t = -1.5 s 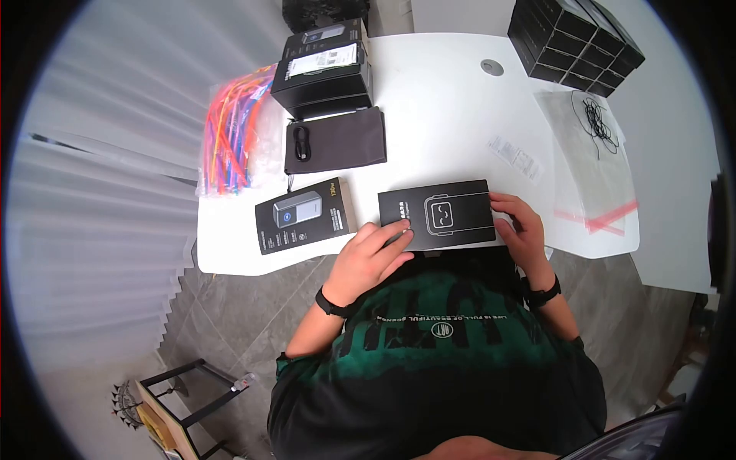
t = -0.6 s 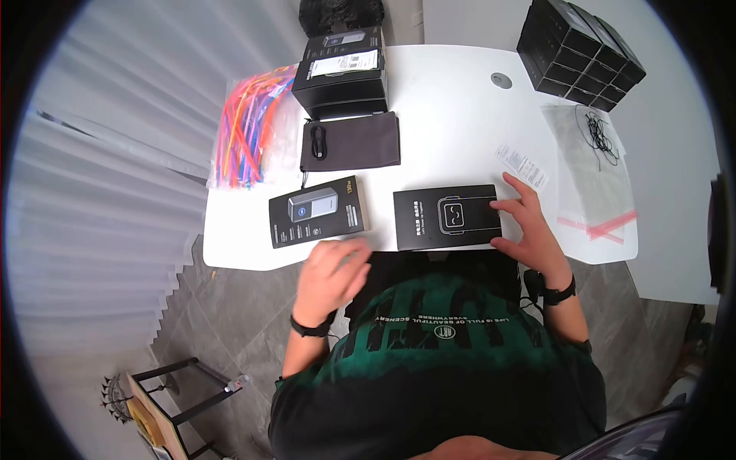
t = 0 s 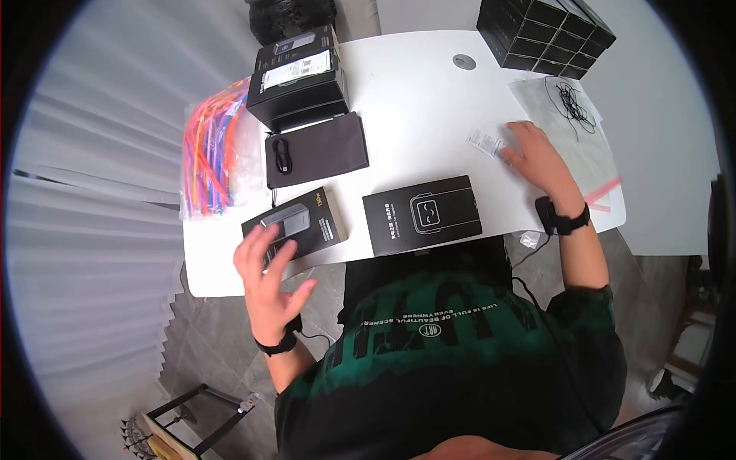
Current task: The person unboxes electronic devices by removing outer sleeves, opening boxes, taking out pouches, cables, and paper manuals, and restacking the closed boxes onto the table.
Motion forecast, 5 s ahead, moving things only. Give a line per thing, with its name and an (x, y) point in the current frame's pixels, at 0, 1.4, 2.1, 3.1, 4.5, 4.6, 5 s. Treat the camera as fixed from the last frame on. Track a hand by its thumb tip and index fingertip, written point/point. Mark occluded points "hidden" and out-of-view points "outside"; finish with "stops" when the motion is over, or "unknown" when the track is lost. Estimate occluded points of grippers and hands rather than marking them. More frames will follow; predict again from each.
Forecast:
black inner box with robot drawing: (422, 214) (431, 217) (432, 214) (304, 69) (281, 61) stops
white paper manual: (490, 145) (432, 208) (432, 211) (309, 50) (281, 53) stops
left hand: (321, 279)/(290, 241) (409, 242)/(415, 219) (404, 245)/(412, 221) (260, 111)/(257, 52) (248, 90)/(253, 64) (248, 91)/(253, 65) (246, 94)/(240, 60)
right hand: (506, 153)/(509, 134) (466, 217)/(458, 201) (466, 224)/(457, 213) (356, 73)/(324, 19) (310, 51)/(299, 46) (305, 48)/(296, 45) (304, 44)/(291, 35)

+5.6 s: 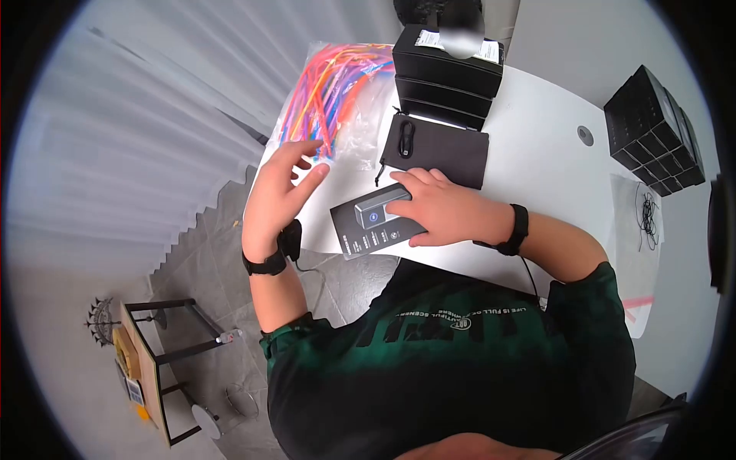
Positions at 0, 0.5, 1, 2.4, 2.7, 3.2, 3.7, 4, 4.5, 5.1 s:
black printed outer sleeve: (379, 219) (485, 222) (559, 54) (451, 27) (456, 26) stops
black printed outer sleeve: (650, 101) (650, 101) (650, 101) (650, 101) (650, 101) (650, 101) (659, 103) (657, 99) (666, 90) (509, 254)
left hand: (326, 172)/(319, 150) (418, 233)/(418, 183) (376, 134)/(383, 128) outside/(425, 19) outside/(428, 21) (320, 2)/(354, 1) (416, 236)/(424, 212) (399, 254)/(423, 229) (397, 256)/(415, 239) (461, 248)/(466, 236)
right hand: (416, 241)/(394, 211) (517, 259)/(520, 216) (578, 77)/(581, 51) (491, 5)/(475, 12) (497, 5)/(479, 14) (568, 51)/(571, 36) (656, 124)/(677, 124) (653, 123)/(670, 115) (667, 123)/(682, 113) (531, 304)/(536, 274)

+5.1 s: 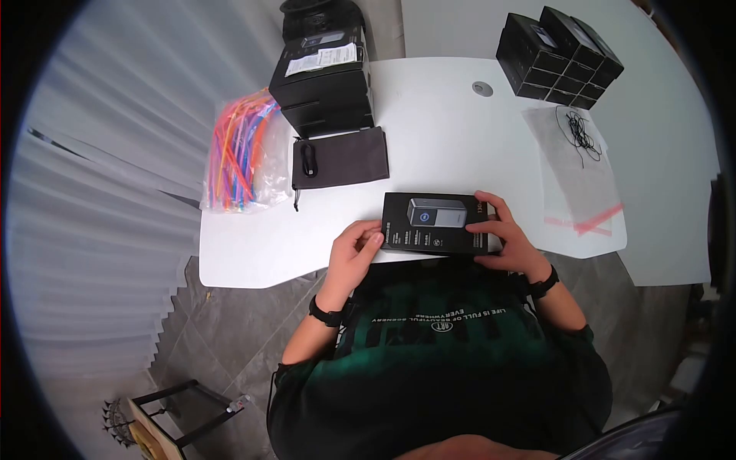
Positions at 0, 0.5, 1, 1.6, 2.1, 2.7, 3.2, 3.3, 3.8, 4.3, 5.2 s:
black printed outer sleeve: (435, 223) (428, 220) (423, 227) (286, 244) stops
black inner box with robot drawing: hidden hidden (481, 221) (443, 225) (452, 223) (465, 221) (444, 227) (443, 228) (441, 239) (439, 228) (440, 225)
left hand: (382, 235)/(385, 223) (382, 236)/(378, 225) (373, 237)/(373, 220) (273, 242)/(249, 225) (458, 253)/(481, 200) (454, 251)/(461, 177) (319, 238)/(311, 215) (367, 254)/(366, 228) (410, 264)/(415, 233) (407, 267)/(408, 193) (404, 256)/(403, 191)
right hand: (478, 261)/(467, 230) (477, 253)/(476, 185) (484, 254)/(479, 190) (487, 254)/(484, 189) (494, 228)/(489, 189) (497, 228)/(488, 191) (479, 250)/(469, 213) (479, 255)/(472, 223) (484, 260)/(479, 257) (490, 237)/(484, 217) (502, 209)/(492, 197)

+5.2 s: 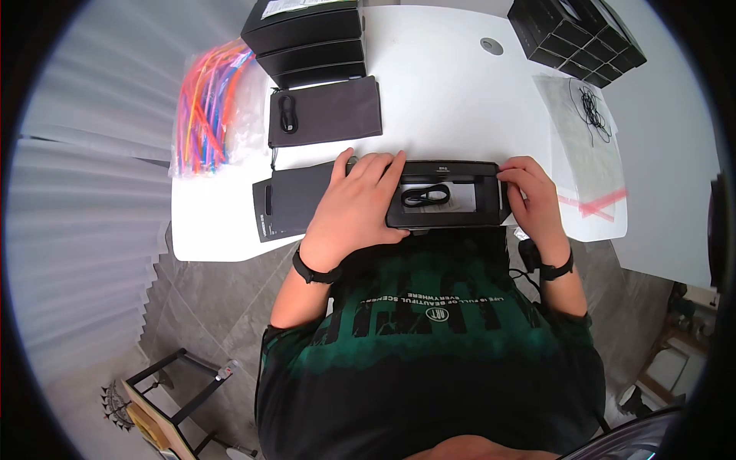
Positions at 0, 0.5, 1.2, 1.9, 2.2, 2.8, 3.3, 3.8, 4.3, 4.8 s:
coiled black cable: (425, 195) (418, 198) (436, 192) (507, 130) (504, 137) stops
white paper manual: (451, 198) (451, 198) (451, 198) (451, 198) (451, 198) (425, 198) (424, 198) (447, 207) (443, 211) (526, 168)
right hand: (513, 183)/(504, 169) (430, 221)/(440, 216) (455, 203)/(449, 198) (518, 134)/(517, 124) (519, 126)/(509, 111) (427, 228)/(438, 186) (421, 223)/(441, 195) (438, 223)/(436, 195) (451, 201)/(437, 194) (532, 166)/(521, 167)

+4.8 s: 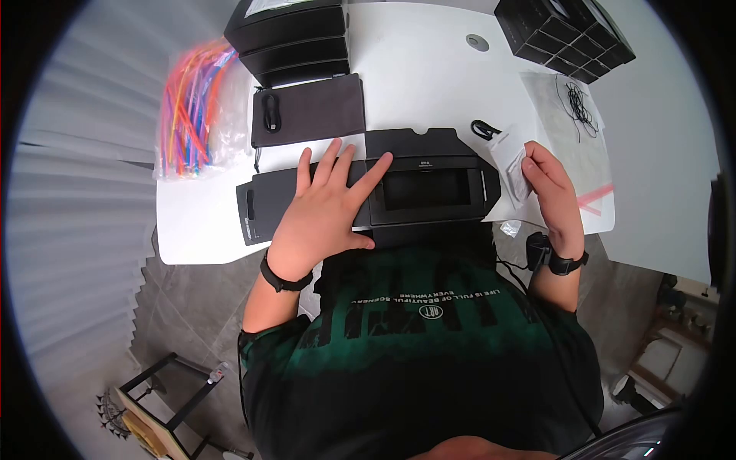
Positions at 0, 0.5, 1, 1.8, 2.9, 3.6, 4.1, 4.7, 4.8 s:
black inner box with robot drawing: (428, 190) (422, 184) (429, 188) (424, 183) (429, 181) (427, 182) (431, 181) (434, 56) (426, 50)
white paper manual: (512, 164) (491, 188) (486, 212) (484, 211) (443, 170) (432, 178) (423, 180) (430, 44) (422, 40)
left hand: (367, 245)/(387, 156) (386, 220)/(375, 125) (366, 216)/(375, 201) (272, 237)/(227, 218) (403, 218)/(408, 199) (405, 236)/(408, 196) (376, 236)/(374, 201) (252, 216)/(214, 202) (254, 212)/(216, 197)
right hand: (518, 162)/(507, 164) (501, 182)/(487, 177) (497, 194)/(485, 185) (489, 197)/(484, 193) (461, 164)/(455, 156) (465, 195)/(461, 181) (448, 214)/(421, 154) (453, 79)/(433, 33) (444, 70)/(425, 29)

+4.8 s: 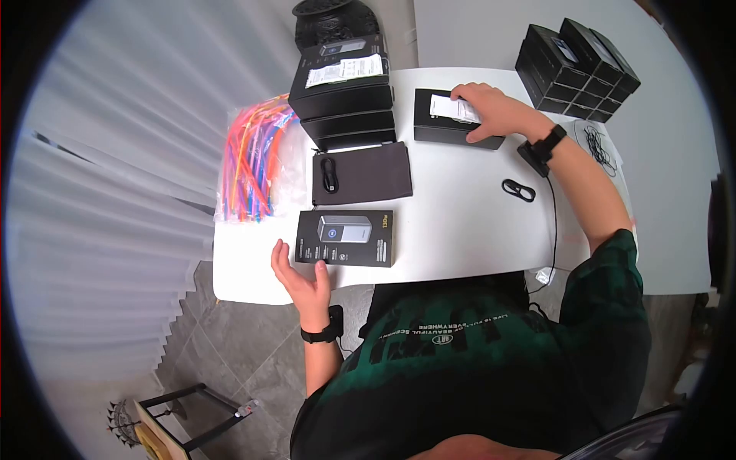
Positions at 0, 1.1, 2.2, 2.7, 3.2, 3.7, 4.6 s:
black printed outer sleeve: (345, 238) (352, 237) (481, 71) (436, 70) (434, 79) stops
black inner box with robot drawing: (459, 117) (438, 117) stops
coiled black cable: (519, 190) (516, 189) (523, 207) (523, 207) (523, 207) (523, 207) (512, 209)
white paper manual: (455, 109) (439, 109) stops
left hand: (315, 261)/(281, 245) (317, 265)/(309, 251) (385, 156)/(377, 130) (359, 156)/(358, 146) (355, 155)/(357, 147) (357, 154)/(360, 145) (408, 179)/(404, 161)
right hand: (475, 137)/(457, 99) (520, 203)/(517, 171) (506, 107)/(486, 58) (451, 84)/(429, 61) (442, 72)/(441, 62) (436, 76)/(436, 66) (521, 218)/(517, 205)

